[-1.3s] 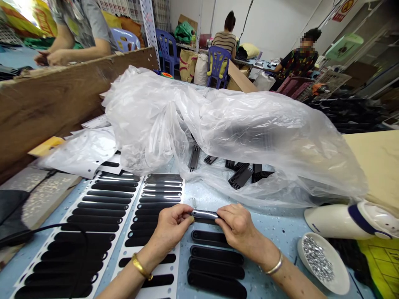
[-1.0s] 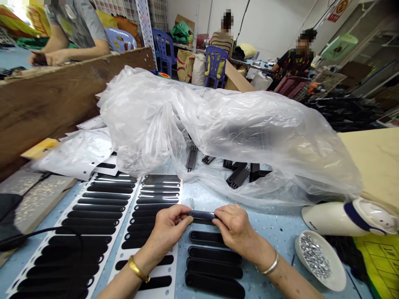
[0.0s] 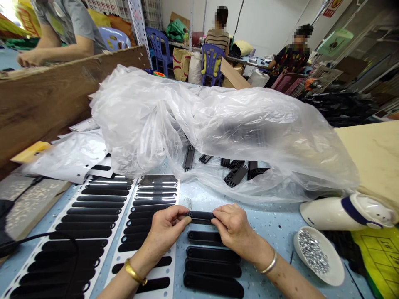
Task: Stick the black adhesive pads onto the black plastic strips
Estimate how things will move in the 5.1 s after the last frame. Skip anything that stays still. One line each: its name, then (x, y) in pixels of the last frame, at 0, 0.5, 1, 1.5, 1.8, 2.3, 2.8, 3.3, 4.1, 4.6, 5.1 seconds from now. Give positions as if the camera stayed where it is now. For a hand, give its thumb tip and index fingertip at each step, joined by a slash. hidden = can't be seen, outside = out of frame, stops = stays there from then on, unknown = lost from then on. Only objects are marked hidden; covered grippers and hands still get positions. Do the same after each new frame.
black plastic strip with glossy pad: (201, 218) (202, 218) (203, 217) (203, 217) (203, 217) (211, 217) (215, 218) (217, 222) (217, 233) (203, 236) (222, 237)
bunch of padded black strips: (213, 262) (213, 262) (213, 262) (213, 262) (213, 262) (213, 262) (213, 262) (224, 260) (218, 270) (211, 278) (209, 284)
left hand: (192, 217)/(191, 213) (192, 211)/(191, 214) (187, 221)/(195, 214) (187, 221)/(195, 215) (187, 220)/(194, 216) (189, 217)/(196, 208) (204, 217)/(210, 213) (210, 247)/(220, 219) (203, 248)/(218, 234) (191, 257)/(192, 233) (217, 296)/(209, 275)
right hand: (215, 217)/(211, 221) (215, 218)/(213, 223) (215, 218)/(212, 221) (214, 218)/(210, 215) (216, 219)/(209, 216) (242, 204)/(236, 205) (225, 213)/(224, 217) (222, 215)/(220, 220) (229, 232)/(218, 223) (218, 227)/(213, 224) (213, 259)/(218, 246)

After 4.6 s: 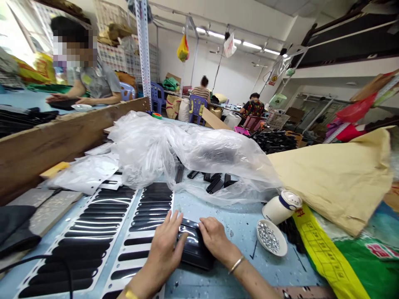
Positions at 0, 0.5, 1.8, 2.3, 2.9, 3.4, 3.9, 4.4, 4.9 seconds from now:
black plastic strip with glossy pad: (190, 226) (203, 226) hidden hidden hidden hidden hidden hidden hidden
black lattice plastic strip: hidden hidden hidden hidden hidden hidden (219, 185) (216, 210) (224, 204)
black lattice plastic strip: hidden hidden hidden hidden hidden hidden hidden (198, 234) (203, 242)
left hand: (182, 237)/(183, 222) (199, 257)/(194, 254) unknown
right hand: (201, 220)/(198, 221) (197, 240)/(201, 234) outside (196, 192)/(194, 192) (212, 171)/(217, 175) (204, 178)/(207, 177) (209, 186)/(208, 184) (219, 220)/(212, 214) (216, 236)/(213, 230)

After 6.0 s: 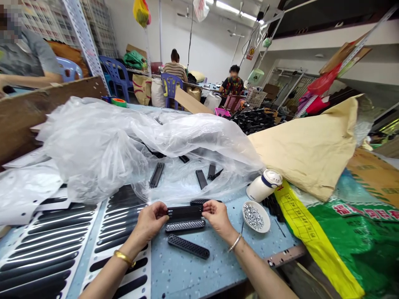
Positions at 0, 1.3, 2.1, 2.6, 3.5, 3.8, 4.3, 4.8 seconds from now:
black lattice plastic strip: (202, 202) (202, 202) (186, 212) (188, 212) (185, 216) (184, 231) (180, 232) (180, 232)
black lattice plastic strip: (185, 213) (185, 218) (185, 218) (185, 218) (184, 223) (184, 238) (181, 240) (181, 240)
black lattice plastic strip: (185, 225) (182, 227) (186, 227) (186, 227) (184, 230) (184, 245) (182, 249) (180, 252)
black lattice plastic strip: (188, 247) (188, 247) (188, 247) (187, 253) (184, 239) (184, 251) (183, 258) (181, 265)
black lattice plastic strip: (201, 179) (201, 179) (201, 179) (201, 179) (201, 179) (201, 179) (198, 175) (181, 207)
left hand: (168, 216)/(169, 212) (167, 222)/(165, 222) (166, 226)/(167, 219) (173, 245)/(169, 254) (171, 223)/(174, 213) (164, 238)/(166, 223) (167, 207)/(168, 203) (172, 208)/(172, 212)
right hand: (203, 213)/(201, 207) (200, 226)/(201, 224) (205, 209)/(203, 213) (203, 250)/(203, 256) (198, 219)/(195, 212) (200, 212)/(196, 208) (198, 178)/(200, 174) (185, 215)/(184, 204)

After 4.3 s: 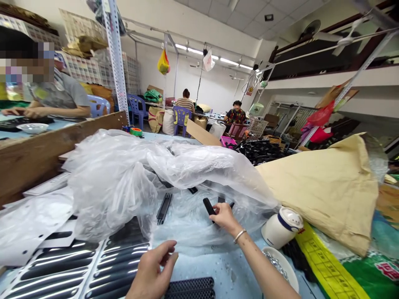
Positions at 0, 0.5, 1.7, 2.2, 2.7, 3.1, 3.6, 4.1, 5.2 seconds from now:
black lattice plastic strip: (209, 208) (193, 253) (193, 282) stops
pinch of small silver washers: hidden hidden hidden hidden (279, 259) (254, 274) outside stops
left hand: (179, 251)/(179, 245) (185, 253)/(184, 258) (170, 291)/(172, 269) unknown
right hand: (209, 212)/(211, 207) (197, 263)/(196, 247) (235, 264)/(227, 261) (265, 260)/(265, 250) (272, 255)/(273, 248) (248, 269)/(245, 270) outside/(190, 294) (199, 291)/(193, 291) (211, 292)/(200, 289)

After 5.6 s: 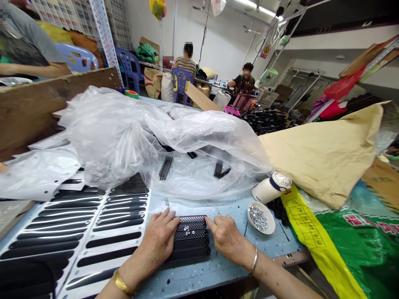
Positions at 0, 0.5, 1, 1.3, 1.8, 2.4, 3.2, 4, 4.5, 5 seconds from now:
left hand: (170, 226)/(181, 221) (162, 230)/(177, 222) (155, 232)/(173, 222) (165, 239)/(186, 225) (162, 240)/(182, 226) (161, 243)/(182, 228) (154, 239)/(172, 231) (166, 228)/(174, 228) (155, 239)/(171, 229) (154, 241)/(172, 229)
right hand: (217, 231)/(205, 220) (219, 237)/(204, 220) (218, 234)/(205, 219) (206, 242)/(193, 234) (212, 236)/(199, 226) (217, 239)/(202, 226) (219, 239)/(203, 228) (217, 238)/(203, 226) (217, 238)/(202, 227) (215, 234)/(202, 229)

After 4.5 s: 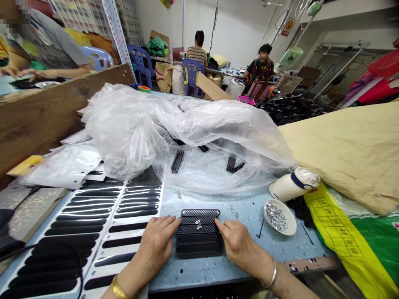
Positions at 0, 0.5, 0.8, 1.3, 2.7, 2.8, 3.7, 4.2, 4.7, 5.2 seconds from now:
right hand: (229, 233)/(214, 221) (227, 230)/(214, 223) (224, 224)/(214, 224) (228, 235)/(213, 222) (217, 218)/(213, 221) (217, 218)/(213, 218) (218, 217)/(217, 229) (217, 216)/(217, 226) (222, 227)/(213, 219) (229, 234)/(215, 220)

